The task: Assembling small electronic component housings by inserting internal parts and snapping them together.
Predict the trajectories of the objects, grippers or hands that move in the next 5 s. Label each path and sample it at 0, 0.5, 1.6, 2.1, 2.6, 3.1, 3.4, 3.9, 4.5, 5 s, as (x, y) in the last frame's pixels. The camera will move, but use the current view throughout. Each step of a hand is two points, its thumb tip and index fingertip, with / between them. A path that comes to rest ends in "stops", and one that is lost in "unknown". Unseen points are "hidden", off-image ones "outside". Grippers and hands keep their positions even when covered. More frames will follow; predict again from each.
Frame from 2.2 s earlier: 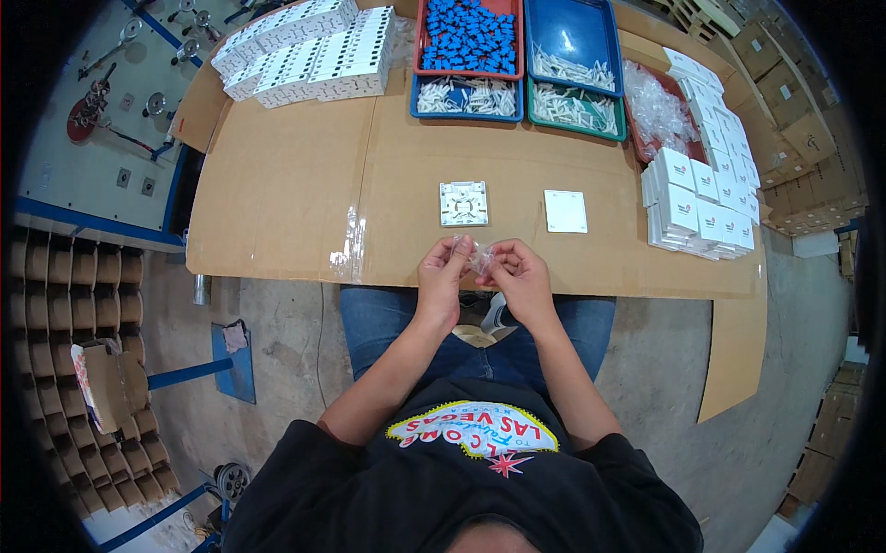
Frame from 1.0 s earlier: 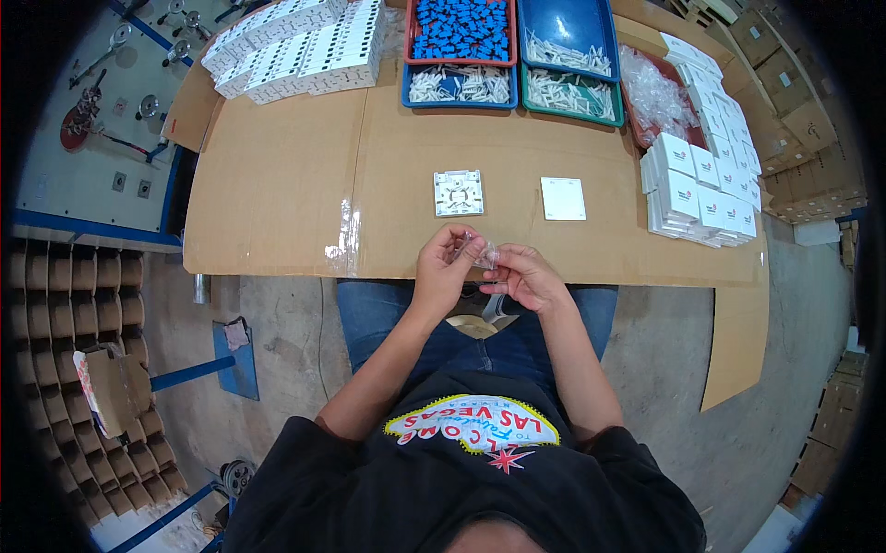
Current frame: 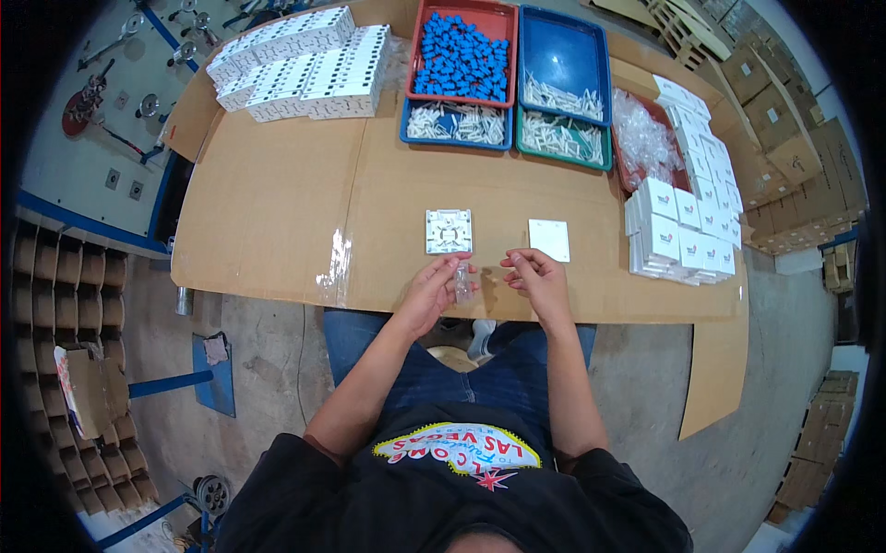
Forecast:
small metal screw: hidden hidden hidden (488, 258) (473, 272) hidden hidden hidden hidden hidden
left hand: (456, 264)/(468, 256) (458, 256)/(484, 266) (466, 260)/(494, 267) (460, 255)/(489, 265) (463, 259)/(489, 268) (463, 260)/(486, 265) (464, 266)/(482, 267) (465, 257)/(495, 267) stops
right hand: (512, 254)/(505, 253) (494, 150)/(490, 146) (486, 127)/(483, 119) (491, 255)/(490, 244) (486, 272)/(483, 262) (472, 270)/(475, 268) (460, 276)/(467, 279) (506, 227)/(501, 230) (557, 147)/(559, 141) (545, 146)/(550, 145)

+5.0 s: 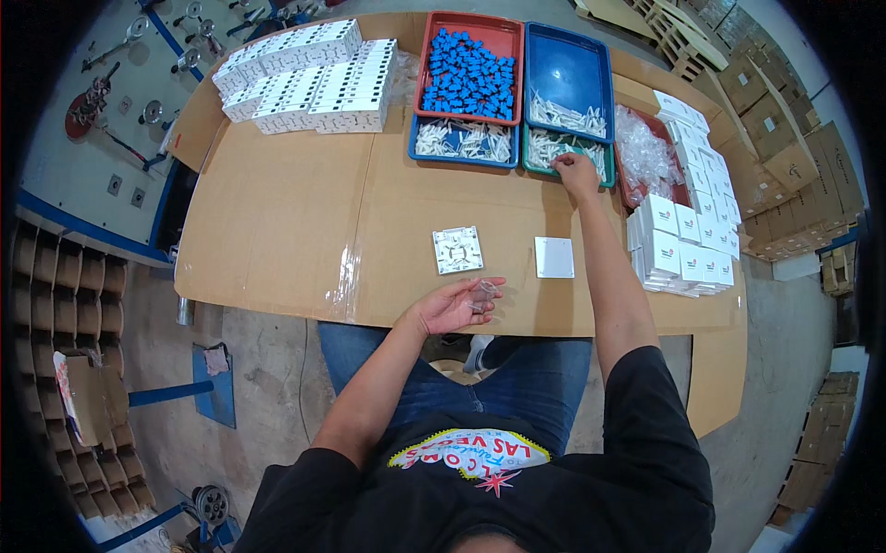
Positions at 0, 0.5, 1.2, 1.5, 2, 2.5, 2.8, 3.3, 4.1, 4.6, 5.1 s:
white plastic wall plug: hidden (567, 162) (510, 275) (504, 279) (496, 282) hidden hidden hidden hidden hidden hidden
right hand: (552, 163)/(557, 161) (565, 165)/(566, 163) (517, 274)/(518, 265) (509, 277)/(510, 266) (500, 282)/(500, 274) (493, 291)/(492, 283) (493, 288)/(489, 287) (485, 289)/(481, 286) (585, 142)/(584, 139) (576, 127)/(571, 122) (571, 121)/(568, 120)

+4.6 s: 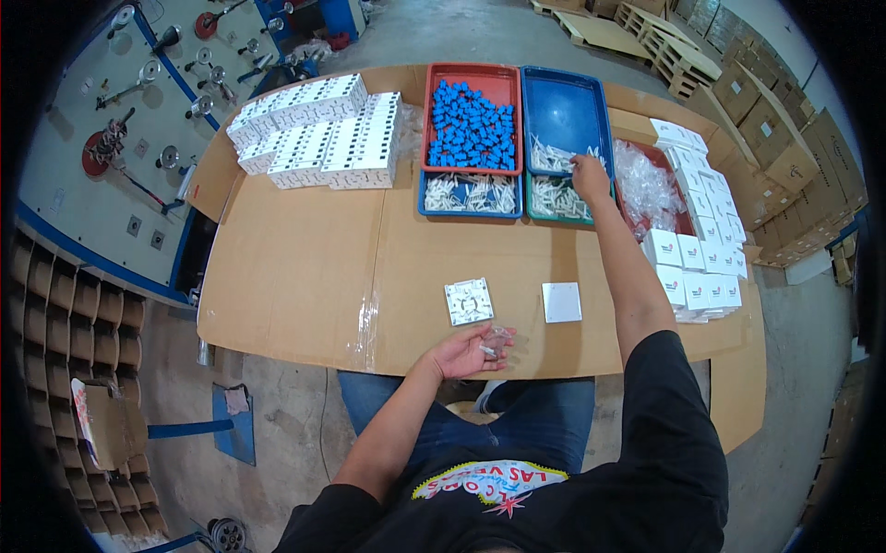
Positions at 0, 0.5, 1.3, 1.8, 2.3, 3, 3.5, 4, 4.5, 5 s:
small thin fastener: hidden hidden (575, 157) (546, 221) (505, 316) hidden hidden hidden hidden hidden
right hand: (578, 166)/(573, 161) (574, 160)/(571, 159) (574, 156)/(577, 157) (553, 225)/(549, 217) (508, 318)/(509, 309) (503, 324)/(504, 324) (493, 318)/(491, 322) (497, 211)/(495, 205) (490, 186)/(480, 182) (502, 187)/(505, 181)

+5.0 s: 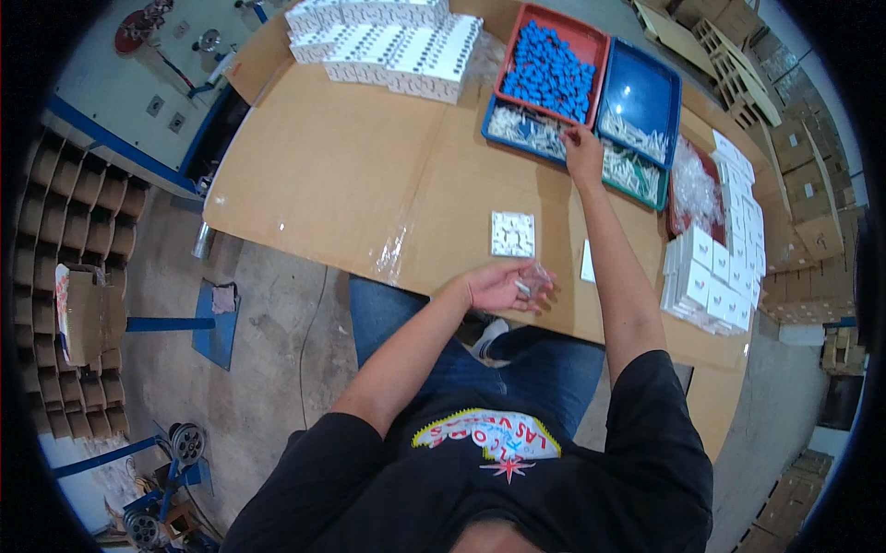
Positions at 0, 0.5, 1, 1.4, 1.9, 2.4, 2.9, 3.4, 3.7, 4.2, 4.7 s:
white plastic wall plug: (565, 134) (538, 266) (529, 276) hidden hidden hidden hidden hidden hidden hidden hidden
thin translucent plastic stick: hidden hidden hidden hidden hidden hidden hidden hidden (608, 155) (566, 240) (534, 266)
right hand: (561, 138)/(565, 134) (550, 265)/(547, 260) (537, 275)/(538, 270) (535, 277)/(537, 276) (528, 278)/(524, 278) (558, 261)/(550, 261) (625, 182)/(624, 177) (600, 165)/(600, 158) (608, 155)/(608, 153) (579, 234)/(583, 228) (541, 269)/(543, 267)

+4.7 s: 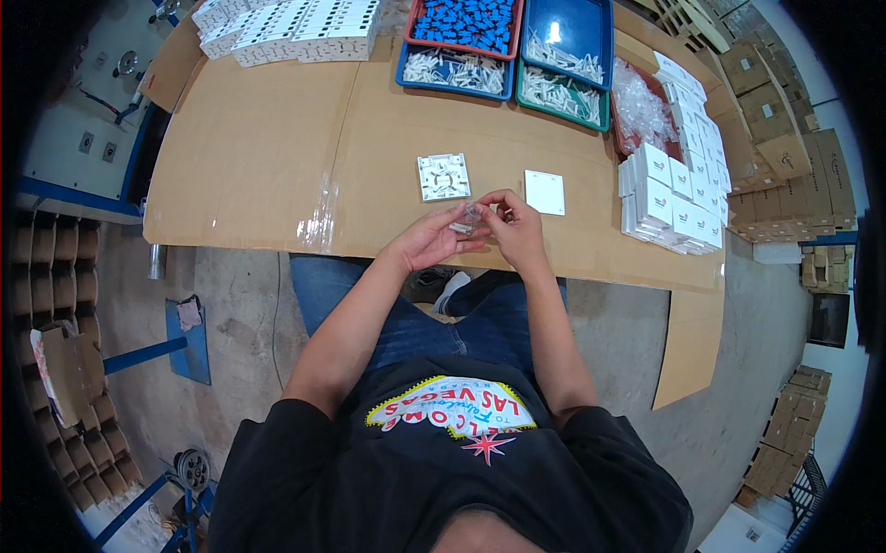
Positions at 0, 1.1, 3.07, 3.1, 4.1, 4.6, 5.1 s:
left hand: (461, 202)/(485, 208) (464, 215)/(467, 208) (449, 216)/(451, 211) (449, 215)/(450, 210) (462, 222)/(463, 215) (468, 225)/(468, 218) (454, 221)/(452, 215)
right hand: (483, 208)/(485, 205) (487, 224)/(487, 212) (479, 224)/(479, 217) stops

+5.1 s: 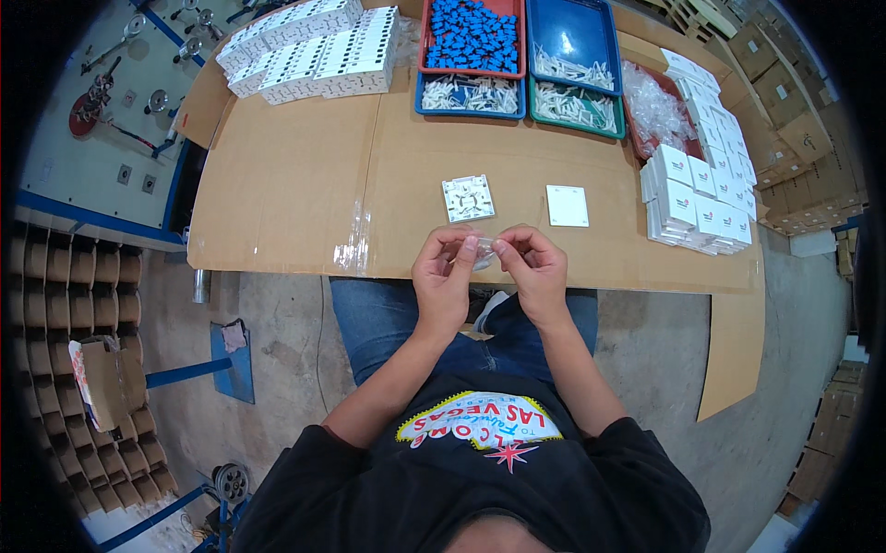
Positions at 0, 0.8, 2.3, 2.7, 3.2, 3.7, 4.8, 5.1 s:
small clear plastic bag: (483, 253) (479, 253) (485, 261) (476, 229) (470, 199) (470, 210) stops
left hand: (473, 240)/(471, 235) (470, 244)/(478, 237) (472, 261)/(472, 252) (469, 232)/(467, 220) (466, 206)/(461, 193) (474, 234)/(466, 206) (476, 234)/(449, 188) (480, 235)/(447, 185)
right hand: (498, 245)/(498, 240) (495, 248)/(495, 243) (495, 260)/(492, 241) (489, 228)/(486, 221) (481, 197)/(482, 191) (483, 209)/(482, 206) (493, 222)/(492, 215) (495, 168)/(492, 163)

